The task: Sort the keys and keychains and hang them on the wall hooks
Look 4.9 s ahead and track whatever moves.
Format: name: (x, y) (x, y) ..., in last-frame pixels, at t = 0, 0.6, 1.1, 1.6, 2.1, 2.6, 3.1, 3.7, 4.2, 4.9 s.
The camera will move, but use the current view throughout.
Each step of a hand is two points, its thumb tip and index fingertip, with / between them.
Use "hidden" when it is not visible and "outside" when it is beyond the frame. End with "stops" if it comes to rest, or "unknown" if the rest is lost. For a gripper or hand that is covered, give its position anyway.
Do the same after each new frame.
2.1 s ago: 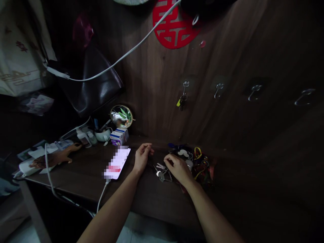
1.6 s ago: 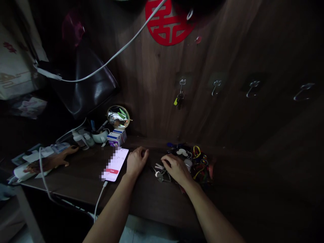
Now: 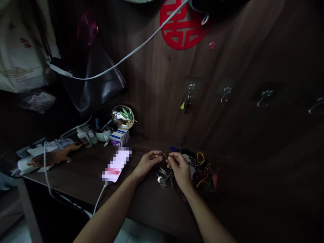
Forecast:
small dark metal keys on a ring: (164, 157) (165, 161) (163, 160) (168, 158) (174, 158) (186, 129) (189, 103) (187, 107) stops
left hand: (162, 158)/(162, 154) (164, 159)/(164, 159) (165, 161)/(163, 163) (163, 156)/(166, 156) (163, 157)/(164, 156) stops
right hand: (169, 157)/(169, 156) (170, 157)/(168, 157) (168, 159)/(166, 159) (176, 155)/(174, 156) (181, 152)/(179, 153) (192, 122)/(191, 125) (193, 96)/(193, 99) (190, 107)/(193, 109) (183, 137)/(184, 138) (171, 169)/(172, 171)

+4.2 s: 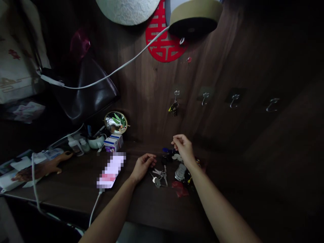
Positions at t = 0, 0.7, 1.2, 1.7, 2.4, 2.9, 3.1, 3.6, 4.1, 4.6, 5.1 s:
silver keys on a ring: (161, 174) (161, 174) (164, 169) (162, 165) (160, 160) (164, 160) (165, 160) (163, 161) stops
left hand: (155, 157)/(156, 158) (154, 158)/(155, 158) (158, 163)/(160, 161) (162, 167)/(161, 163) (158, 159)/(159, 157) (161, 164)/(160, 159) (162, 164)/(162, 162) (160, 161)/(161, 166) (160, 160)/(160, 165) stops
right hand: (173, 138)/(174, 138) (165, 168)/(166, 171) (166, 164)/(166, 167) (164, 160)/(164, 162) (166, 160)/(165, 159) (169, 158)/(168, 157) (169, 158)/(168, 157) (168, 158)/(168, 157) (164, 163)/(162, 161) (165, 163)/(163, 165) (167, 160)/(165, 160)

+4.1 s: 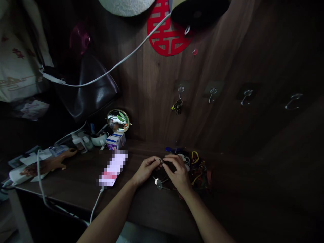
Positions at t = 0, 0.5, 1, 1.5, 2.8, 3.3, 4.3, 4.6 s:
silver keys on a ring: (161, 163) (162, 163) (164, 162) (178, 148) (182, 107) stops
left hand: (161, 160)/(162, 166) (162, 161)/(162, 168) (162, 160)/(161, 168) (160, 159)/(160, 164) (159, 159)/(159, 164) (158, 159)/(159, 164) (147, 154)/(150, 156) (147, 154)/(149, 156)
right hand: (166, 164)/(164, 161) (167, 164)/(165, 165) (169, 161)/(168, 160) (179, 141)/(179, 142) (182, 99)/(182, 103) (178, 121)/(178, 120) (166, 179)/(159, 176) (160, 189)/(153, 180)

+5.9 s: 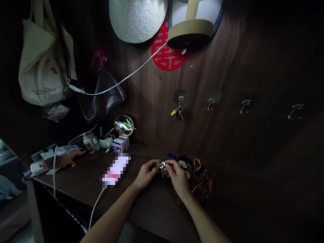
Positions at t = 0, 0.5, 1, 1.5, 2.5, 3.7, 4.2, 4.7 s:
round-headed silver keys on a ring: (163, 167) (160, 167) (160, 165) (162, 164) (164, 165) (170, 157) (173, 114) (175, 112)
left hand: (161, 168)/(162, 163) (158, 164)/(160, 161) (159, 165)/(160, 161) (157, 162)/(160, 163) (161, 166)/(160, 167) (156, 159)/(157, 160) stops
right hand: (166, 164)/(164, 164) (169, 161)/(169, 160) (162, 168)/(161, 163) (168, 162)/(166, 160) (168, 164)/(166, 162) (174, 149)/(173, 152) (175, 107)/(175, 109) (180, 107)/(181, 107)

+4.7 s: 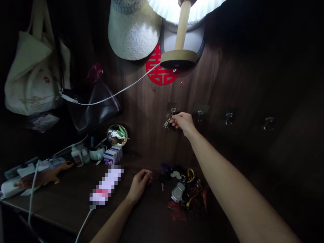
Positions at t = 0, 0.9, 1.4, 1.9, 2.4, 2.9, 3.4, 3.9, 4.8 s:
black-headed keys with clip: (163, 178) (163, 178) (163, 178) (163, 178) (163, 178) (164, 178) (162, 178) (154, 175) (166, 179)
left hand: (151, 172)/(152, 174) (151, 173)/(152, 174) (152, 175)/(152, 176) (152, 176)/(154, 176) (163, 194)/(168, 183) (158, 187)/(161, 186) (154, 182)/(157, 184) (145, 180)/(146, 178) (162, 174)/(163, 176)
right hand: (172, 118)/(174, 119) (170, 138)/(172, 143) (176, 165)/(179, 171) (185, 172)/(187, 178) (180, 175)/(179, 178) (177, 178)/(174, 179) (183, 177)/(180, 180) unknown

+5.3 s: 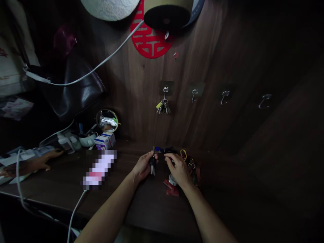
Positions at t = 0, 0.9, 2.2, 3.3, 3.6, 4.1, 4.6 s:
black-headed keys with clip: (153, 163) (163, 164) (190, 120) (184, 116) (189, 116) stops
left hand: (155, 151)/(156, 155) (159, 154)/(168, 160) (162, 158)/(164, 159) (162, 159)/(164, 159) (161, 157)/(162, 157) (150, 148)/(150, 149) (149, 149)/(148, 147)
right hand: (167, 158)/(163, 156) (168, 153)/(168, 155) (191, 112)/(194, 114) (187, 119)/(187, 118) (182, 137)/(182, 136) (171, 154)/(167, 151) (164, 158)/(162, 152)

